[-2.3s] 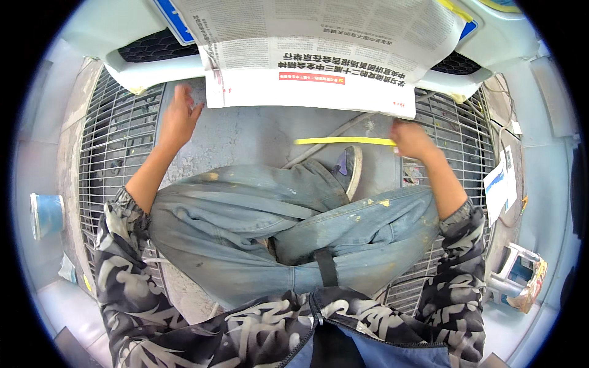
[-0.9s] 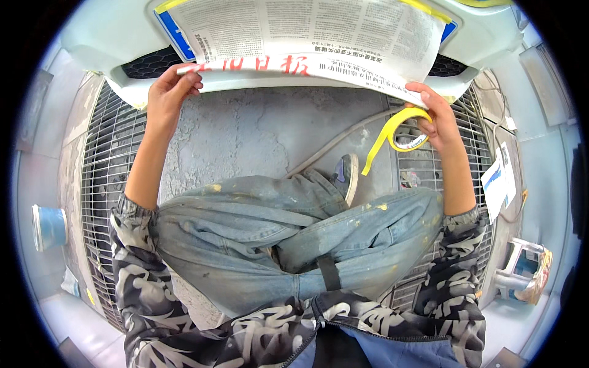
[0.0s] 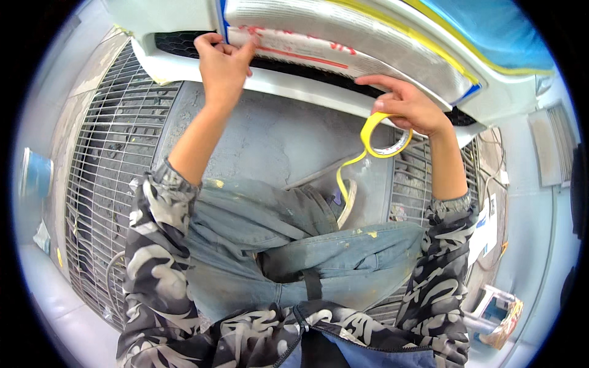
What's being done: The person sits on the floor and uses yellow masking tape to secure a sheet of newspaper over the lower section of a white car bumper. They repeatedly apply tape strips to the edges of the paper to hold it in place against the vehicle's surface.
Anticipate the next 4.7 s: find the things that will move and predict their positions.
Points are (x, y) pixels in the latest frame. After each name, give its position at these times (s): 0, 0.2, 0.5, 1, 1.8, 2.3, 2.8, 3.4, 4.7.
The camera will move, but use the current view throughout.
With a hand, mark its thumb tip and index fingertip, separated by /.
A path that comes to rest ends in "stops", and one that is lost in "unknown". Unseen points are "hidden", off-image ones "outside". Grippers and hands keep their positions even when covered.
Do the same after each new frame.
yellow masking tape roll: (387, 134) (397, 139) (377, 119) (364, 112) (374, 108) (373, 110) (374, 109) (408, 109) (458, 157)
strip of yellow masking tape: hidden hidden hidden (301, 115) (291, 64) (288, 65) (291, 64) (341, 56) (357, 73)
left hand: (260, 41)/(230, 40) (274, 59)/(260, 54) (313, 67)/(318, 62) (305, 117)/(301, 122) (231, 52)/(220, 59) (226, 52)/(219, 55) (227, 61)/(224, 68) (328, 46)/(328, 50) (235, 43)/(222, 42)
right hand: (379, 114)/(363, 93) (385, 109)/(368, 91) (376, 87)/(358, 72) (373, 89)/(362, 86) (379, 94)/(376, 91) (376, 95)/(374, 92) (377, 93)/(376, 92) (402, 113)/(400, 97) (449, 153)/(456, 141)

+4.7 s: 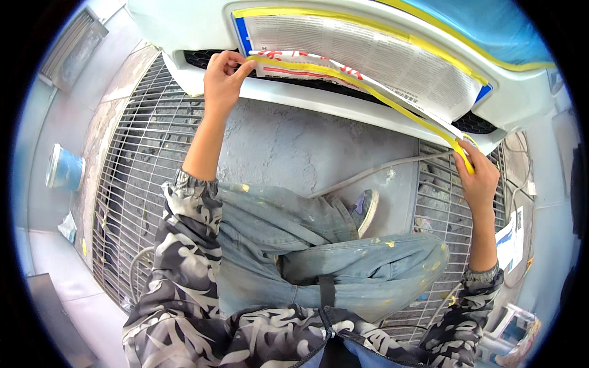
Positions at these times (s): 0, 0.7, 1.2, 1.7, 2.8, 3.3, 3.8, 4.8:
newspaper sheet: (361, 63) (348, 57) (350, 57) (357, 55) (389, 54) (406, 52) (403, 57) (419, 66)
yellow masking tape roll: (465, 158) (458, 138) (455, 147) (456, 144) (487, 129) (483, 114) (471, 129) (485, 136)
strip of yellow masking tape: (359, 84) (339, 80) (339, 84) (333, 80) (417, 71) (425, 74) (417, 77) (413, 77)
left hand: (253, 62)/(241, 61) (247, 61)/(238, 65) (245, 64)/(240, 69) (236, 65)/(235, 80) (456, 88)/(454, 91) (476, 102)/(471, 104) (476, 103)/(472, 103) (418, 110)/(418, 108)
right hand: (456, 155)/(462, 142) (451, 131)/(455, 118) (450, 130)/(452, 129) (452, 123)/(455, 122) (477, 125)/(482, 123) (484, 112)/(482, 110) (480, 112)/(476, 108) (474, 123)/(478, 118)

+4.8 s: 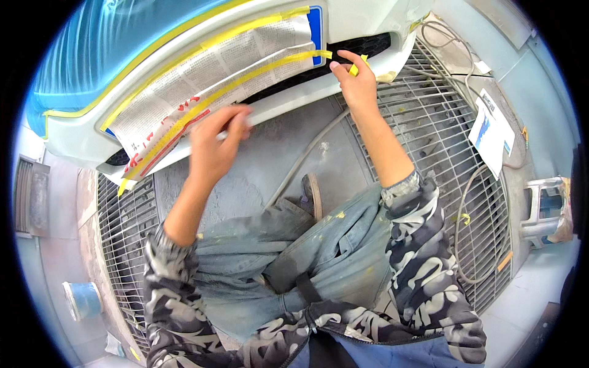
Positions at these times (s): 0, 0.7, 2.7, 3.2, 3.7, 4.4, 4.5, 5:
newspaper sheet: (212, 81) (205, 119) (193, 124) (186, 142) (184, 117) (193, 120) (192, 121) (192, 115)
yellow masking tape roll: (357, 67) (345, 83) (314, 94) (305, 112) (307, 89) (310, 109) (310, 104) (313, 85)
strip of yellow masking tape: (214, 96) hidden (202, 138) (195, 150) (192, 122) (208, 141) (201, 131) (192, 125)
left hand: (238, 117)/(242, 112) (140, 189)/(135, 173) (131, 179)/(137, 168) (125, 192)/(130, 177) (127, 172)/(131, 169) (142, 177)/(149, 173) (135, 169)/(144, 165) (137, 168)/(142, 165)
right hand: (332, 65)/(339, 55) (332, 86)/(332, 68) (314, 100)/(310, 98) (317, 99)/(314, 99) (300, 98)/(303, 87) (300, 104)/(297, 104) (296, 94)/(299, 97) (288, 82)/(300, 81)

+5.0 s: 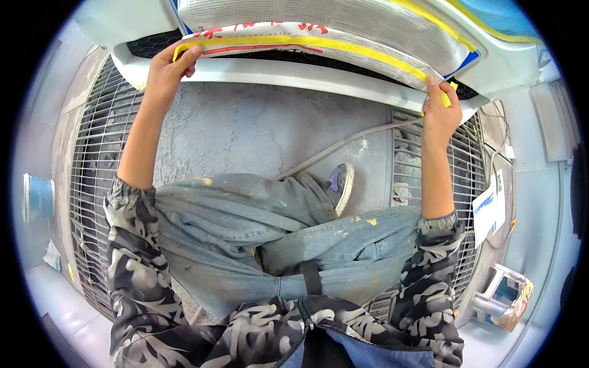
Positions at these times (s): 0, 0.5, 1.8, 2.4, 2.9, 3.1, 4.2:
newspaper sheet: (327, 32) (318, 25) (322, 23) (327, 21) (325, 18) (315, 19) outside
yellow masking tape roll: (445, 97) (447, 96) (448, 85) (472, 90) (466, 113) (454, 118) (178, 91)
strip of yellow masking tape: (318, 41) (303, 45) (318, 37) (347, 31) (320, 35) (302, 41) (172, 77)
left hand: (198, 47)/(201, 48) (191, 50)/(190, 63) (188, 36)/(189, 44) (203, 24)/(200, 35) (185, 41)/(184, 40) (183, 50)/(180, 48) (168, 76)/(175, 73)
right hand: (430, 78)/(432, 83) (429, 81)/(430, 86) (433, 72)/(437, 78) (447, 73)/(453, 86) (454, 98)/(451, 95) (443, 104)/(441, 101) (169, 88)/(163, 67)

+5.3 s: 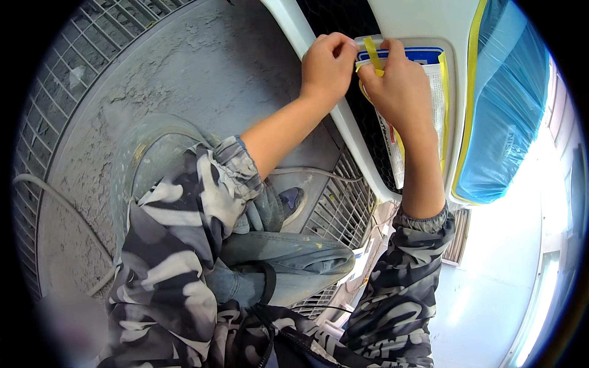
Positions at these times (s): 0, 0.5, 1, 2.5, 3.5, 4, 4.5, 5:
newspaper sheet: (433, 106) (433, 106) (433, 106) (433, 106) (433, 106) (433, 106) (422, 121) (439, 143)
yellow masking tape roll: (368, 81) (370, 88) (368, 90) (405, 194) (412, 197) (407, 200) (400, 187) (404, 193)
strip of yellow masking tape: (374, 55) (376, 60) (374, 61) (355, 71) (419, 135) (414, 123) stops
left hand: (357, 48)/(357, 52) (356, 59)/(368, 51) (355, 63)/(368, 51) (383, 46)/(398, 31) (387, 68)/(388, 72) (389, 86)/(389, 89) (427, 135)/(422, 132) (422, 172)/(416, 168)
right hand: (371, 65)/(388, 51) (368, 69)/(386, 51) (368, 70)/(384, 53) (416, 189)/(415, 189) (424, 197)/(427, 190) (421, 193)/(416, 190) (419, 179)/(409, 175) (423, 188)/(415, 187)

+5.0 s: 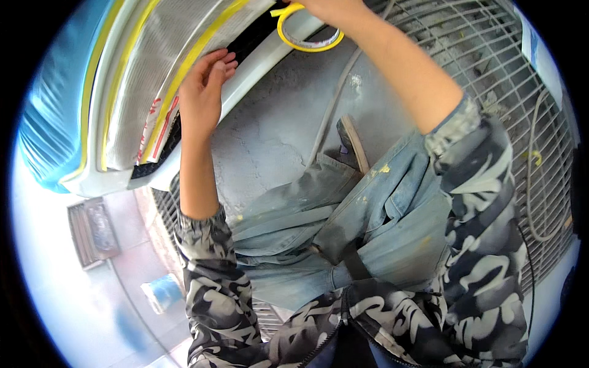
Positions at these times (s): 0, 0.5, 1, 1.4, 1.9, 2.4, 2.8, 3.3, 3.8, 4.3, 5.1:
newspaper sheet: (166, 64) (187, 31) (190, 37) (141, 108) (181, 98) stops
yellow masking tape roll: (310, 28) (368, 67) (378, 81) (355, 97) (252, 155) (240, 203) (247, 210) (254, 218) (251, 215) (291, 148) (256, 193)
left hand: (217, 64)/(227, 57) (252, 28)/(257, 30) (294, 17)/(297, 11) (182, 132)/(185, 119) (187, 191)/(191, 182) (235, 216)/(222, 199) (234, 216)/(231, 214) (236, 216)/(234, 216) (235, 214)/(235, 215) (263, 202)/(258, 197) (263, 234)/(260, 222)
right hand: outside/(291, 0) (343, 46)/(347, 50) (363, 70)/(364, 74) (347, 105)/(335, 88) (266, 174)/(267, 158) (248, 220)/(243, 204) (253, 225)/(249, 211) (259, 227)/(251, 214) (255, 224)/(248, 210) (294, 180)/(295, 175) (286, 211)/(274, 197)

